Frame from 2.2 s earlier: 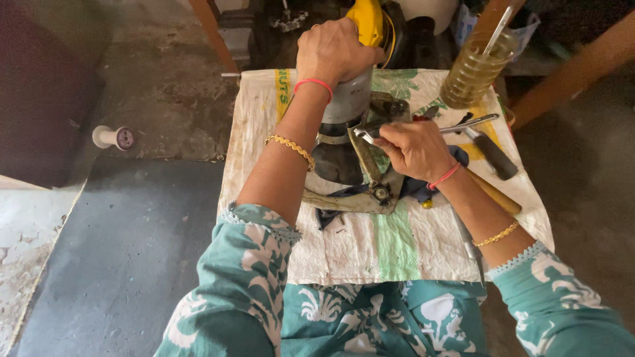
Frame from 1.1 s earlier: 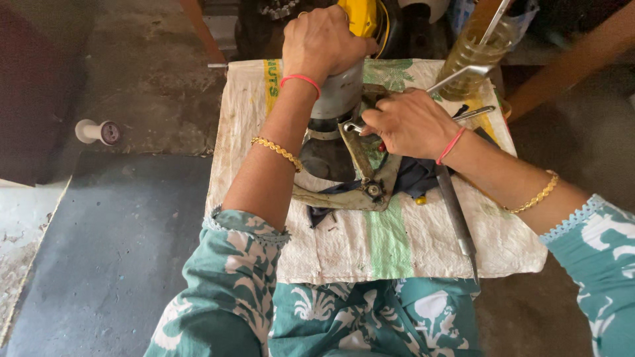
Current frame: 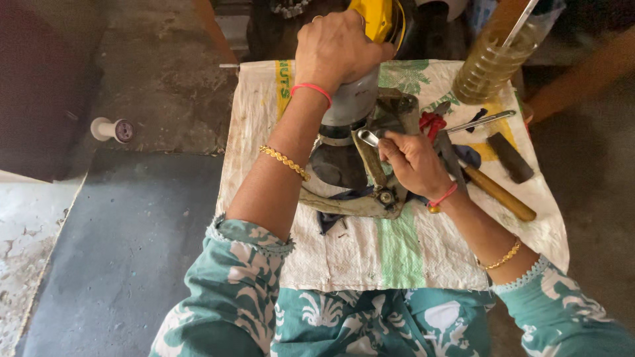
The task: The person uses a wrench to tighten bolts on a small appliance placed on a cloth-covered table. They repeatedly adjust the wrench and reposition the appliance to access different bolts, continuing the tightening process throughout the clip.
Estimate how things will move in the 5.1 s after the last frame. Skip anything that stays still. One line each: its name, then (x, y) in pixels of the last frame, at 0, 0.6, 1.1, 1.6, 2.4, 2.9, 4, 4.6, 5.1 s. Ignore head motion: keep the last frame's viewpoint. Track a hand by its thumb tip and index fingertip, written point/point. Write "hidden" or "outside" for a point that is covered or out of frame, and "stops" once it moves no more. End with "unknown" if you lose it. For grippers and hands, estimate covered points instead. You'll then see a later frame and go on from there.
silver offset ring wrench: (415, 156) (427, 122) (437, 110) (438, 111) (425, 132) (396, 164) (438, 111) (431, 126) (406, 151)
right hand: (383, 145)/(388, 157) (377, 140)/(395, 133) (381, 143)/(402, 135) (385, 143)/(395, 138) (375, 142)/(393, 143) (374, 144)/(379, 159) (382, 146)/(397, 139) (379, 142)/(392, 143) (376, 142)/(385, 150)

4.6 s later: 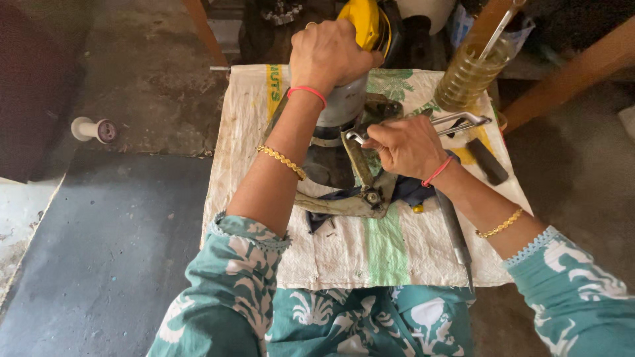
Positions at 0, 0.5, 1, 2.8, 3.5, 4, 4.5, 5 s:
exhaust fan with grey motor and metal frame: (336, 131) (336, 131) (336, 131) (336, 131) (341, 123) (342, 119) (350, 106) (364, 105)
silver offset ring wrench: (417, 128) (396, 150) (393, 169) (456, 156) (453, 157) (470, 144) stops
left hand: (380, 59)/(344, 44) (379, 57)/(345, 43) (378, 54)/(344, 39) outside (287, 146)/(289, 152) (293, 138)/(290, 152) (303, 128)/(292, 152) (336, 121)/(315, 137)
right hand: (369, 143)/(381, 144) (366, 143)/(375, 151) (362, 157)/(375, 167) (416, 143)/(431, 130) (420, 144)/(435, 139) (367, 171)/(378, 165) (381, 151)/(386, 150) (404, 132)/(408, 132)

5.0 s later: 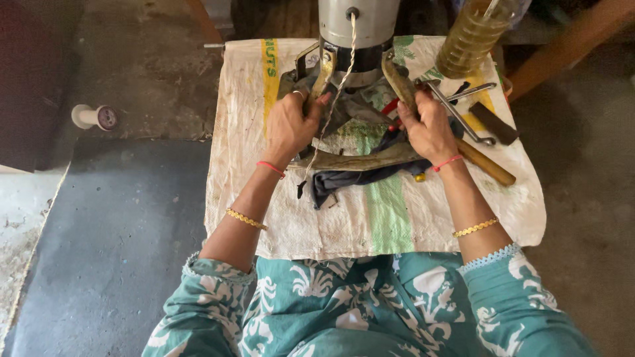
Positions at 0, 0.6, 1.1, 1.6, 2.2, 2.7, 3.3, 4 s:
exhaust fan with grey motor and metal frame: (353, 77) (350, 98) (351, 95) (349, 94) (347, 100) stops
small metal bolt: (331, 205) (331, 205) (360, 161) (394, 107) hidden hidden hidden hidden
left hand: (325, 96)/(305, 114) (323, 124)/(305, 136) (323, 130)/(306, 138) (320, 131)/(304, 137) (341, 52)/outside (388, 41)/outside (397, 30)/outside (401, 22)/outside
right hand: (398, 105)/(403, 105) (370, 154)/(399, 127) (334, 198)/(340, 194) (392, 111)/(390, 97) (391, 68)/(395, 67) (380, 75)/(390, 75) (385, 74)/(393, 74) (383, 70)/(391, 76)

